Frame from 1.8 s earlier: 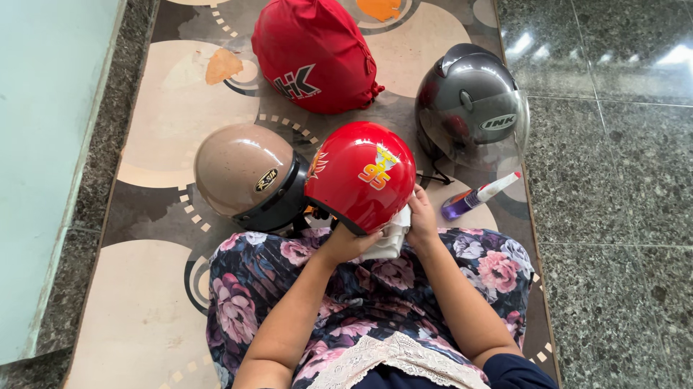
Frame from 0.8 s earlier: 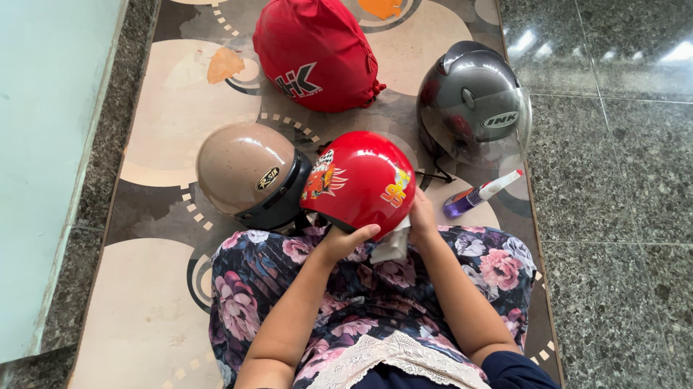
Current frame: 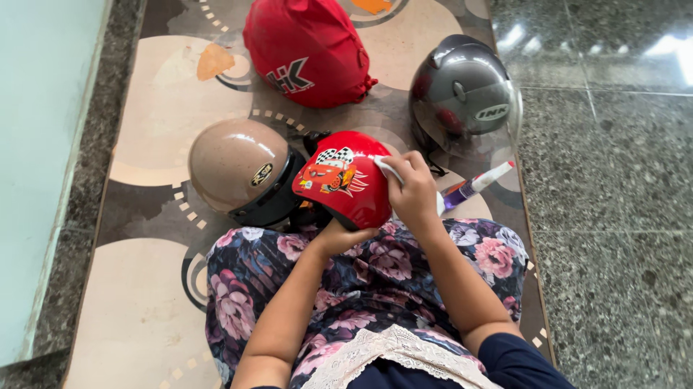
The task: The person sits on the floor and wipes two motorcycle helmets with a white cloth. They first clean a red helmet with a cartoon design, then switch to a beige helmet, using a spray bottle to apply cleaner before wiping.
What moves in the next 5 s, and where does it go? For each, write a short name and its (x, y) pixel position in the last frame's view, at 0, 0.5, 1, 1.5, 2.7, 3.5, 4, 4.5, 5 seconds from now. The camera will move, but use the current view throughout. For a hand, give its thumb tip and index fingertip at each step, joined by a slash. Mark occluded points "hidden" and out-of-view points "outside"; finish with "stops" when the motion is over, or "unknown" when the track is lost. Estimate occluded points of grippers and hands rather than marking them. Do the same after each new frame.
red cartoon helmet: (346, 179) (352, 187) (345, 176) (342, 175) (346, 178) (352, 175) (347, 181) (377, 182) (356, 175)
white cloth: (403, 182) (409, 191) (398, 204) (405, 208) (404, 198) (386, 224) (400, 197) (405, 194) (409, 192)
left hand: (374, 235)/(375, 216) (376, 243)/(379, 222) (372, 235)/(374, 208) (374, 232)/(375, 207) (378, 238)/(380, 213) (377, 240)/(380, 219) (377, 241)/(378, 224) (373, 270)/(379, 236) (356, 229)/(363, 205)
right hand: (389, 170)/(384, 160) (385, 178)/(382, 167) (376, 204)/(370, 192) (381, 203)/(373, 188) (379, 194)/(370, 179) (358, 223)/(346, 212) (401, 168)/(396, 160) (374, 200)/(358, 196) (416, 161)/(406, 155)

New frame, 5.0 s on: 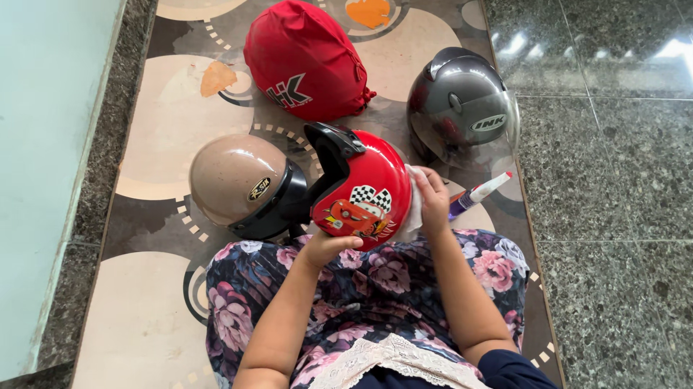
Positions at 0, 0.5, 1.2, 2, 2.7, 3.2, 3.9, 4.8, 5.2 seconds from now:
red cartoon helmet: (360, 188) (362, 189) (353, 187) (360, 189) (364, 183) (358, 186) (357, 195) (366, 202) (362, 211)
white cloth: (413, 205) (408, 187) (395, 213) (394, 207) (384, 225) (402, 213) (400, 190) (389, 221) (421, 209)
left hand: (360, 242)/(366, 218) (361, 249)/(371, 223) (362, 241)/(367, 219) (375, 246)/(378, 228) (370, 243)/(373, 222) (373, 250)/(375, 235) (387, 252)/(390, 224) (338, 193)/(347, 190) (360, 209)/(368, 205)
right hand: (419, 175)/(410, 169) (402, 184)/(399, 172) (370, 214)/(359, 203) (361, 199)/(353, 187) (362, 236)/(346, 225) (374, 214)/(373, 200) (388, 186)/(393, 165) (367, 224)/(360, 211) (365, 194)/(363, 184)

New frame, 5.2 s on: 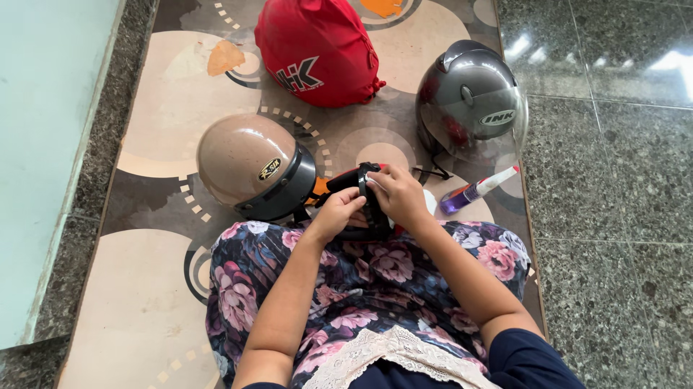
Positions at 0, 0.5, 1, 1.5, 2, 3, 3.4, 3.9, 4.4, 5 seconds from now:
white cloth: (427, 201) (386, 222) (397, 214) (395, 216) (394, 217) (393, 223) (398, 196) (446, 205) (393, 196) (412, 199)
left hand: (363, 199)/(371, 196) (334, 175)/(342, 176) (340, 179)/(344, 179) (343, 175)/(348, 175) (345, 176)/(350, 177) (341, 177)/(344, 178) (344, 177)/(347, 177) (341, 177)/(342, 176) (338, 176)/(342, 171) (334, 174)/(340, 173)
right hand: (371, 183)/(369, 173) (360, 222)/(354, 207) (366, 209)/(356, 198) (362, 213)/(352, 201) (363, 212)/(353, 200) (356, 209)/(351, 199) (359, 192)/(351, 185) (390, 180)/(388, 176) (361, 191)/(351, 180) (390, 177)/(389, 173)

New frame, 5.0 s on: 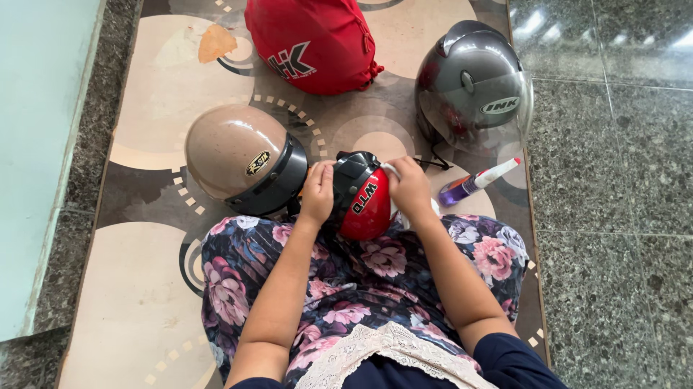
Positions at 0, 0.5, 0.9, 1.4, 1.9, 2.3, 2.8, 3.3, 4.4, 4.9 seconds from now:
red cartoon helmet: (360, 198) (362, 199) (363, 199) (363, 199) (363, 167) (354, 161) (366, 161) (364, 153) (367, 161) (360, 161)
white cloth: (409, 192) (427, 189) (432, 179) (403, 194) (423, 174) (396, 188) (386, 221) (396, 175) (395, 173) (377, 167)
left hand: (329, 166)/(335, 165) (330, 165)/(335, 165) (332, 167)/(337, 167) (340, 176)/(341, 171) (296, 172)/(305, 158) (296, 176)/(305, 155) (303, 208)/(308, 164) (361, 218)/(361, 187) (372, 221)/(372, 192) (369, 220)/(371, 192)
right hand: (387, 169)/(387, 165) (386, 171)/(381, 164) (386, 170)/(380, 166) (382, 177)/(383, 168) (427, 147)/(432, 143) (373, 193)/(367, 192) (411, 163)/(397, 158) (392, 183)/(394, 179) (388, 182)/(376, 168) (380, 181)/(370, 166)

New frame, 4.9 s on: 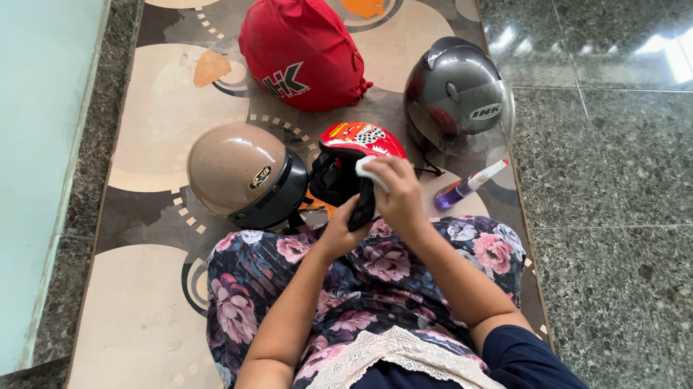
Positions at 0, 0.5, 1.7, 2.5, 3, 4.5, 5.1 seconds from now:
red cartoon helmet: (356, 170) (360, 169) (376, 193) (373, 191) (368, 180) (361, 184) (354, 171)
white cloth: (374, 173) (384, 168) (395, 172) (400, 174) (424, 168) (394, 156) (377, 174)
left hand: (368, 226)/(368, 198) (371, 226)/(371, 198) (372, 245)/(383, 215) (364, 243)/(373, 209) (335, 229)/(341, 195) (340, 231)/(347, 213) (329, 215)/(334, 180)
right hand: (377, 185)/(367, 172) (386, 171)/(382, 154) (385, 170)/(377, 163) (395, 174)/(389, 165) (427, 152)/(425, 142) (376, 142)/(369, 131) (374, 174)/(370, 162)

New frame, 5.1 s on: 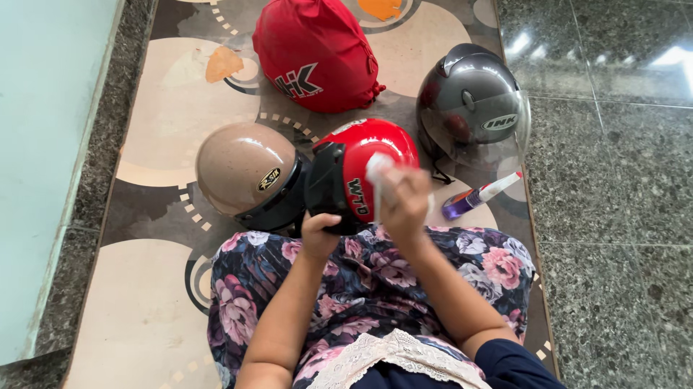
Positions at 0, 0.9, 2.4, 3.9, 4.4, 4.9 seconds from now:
red cartoon helmet: (361, 176) (349, 174) (371, 192) (358, 188) (360, 176) (352, 180)
white cloth: (386, 182) (414, 168) hidden (412, 170) (376, 219) (387, 211)
left hand: (333, 220)/(340, 183) (310, 226)/(316, 187) (377, 232)/(387, 203) (353, 247)/(360, 209) (353, 234)/(359, 208) (362, 236)/(364, 207)
right hand: (382, 181)/(380, 169) (416, 152)/(415, 143) (405, 168)/(389, 160) (407, 151)/(403, 139) (345, 225)/(332, 216) (362, 213)/(348, 200)

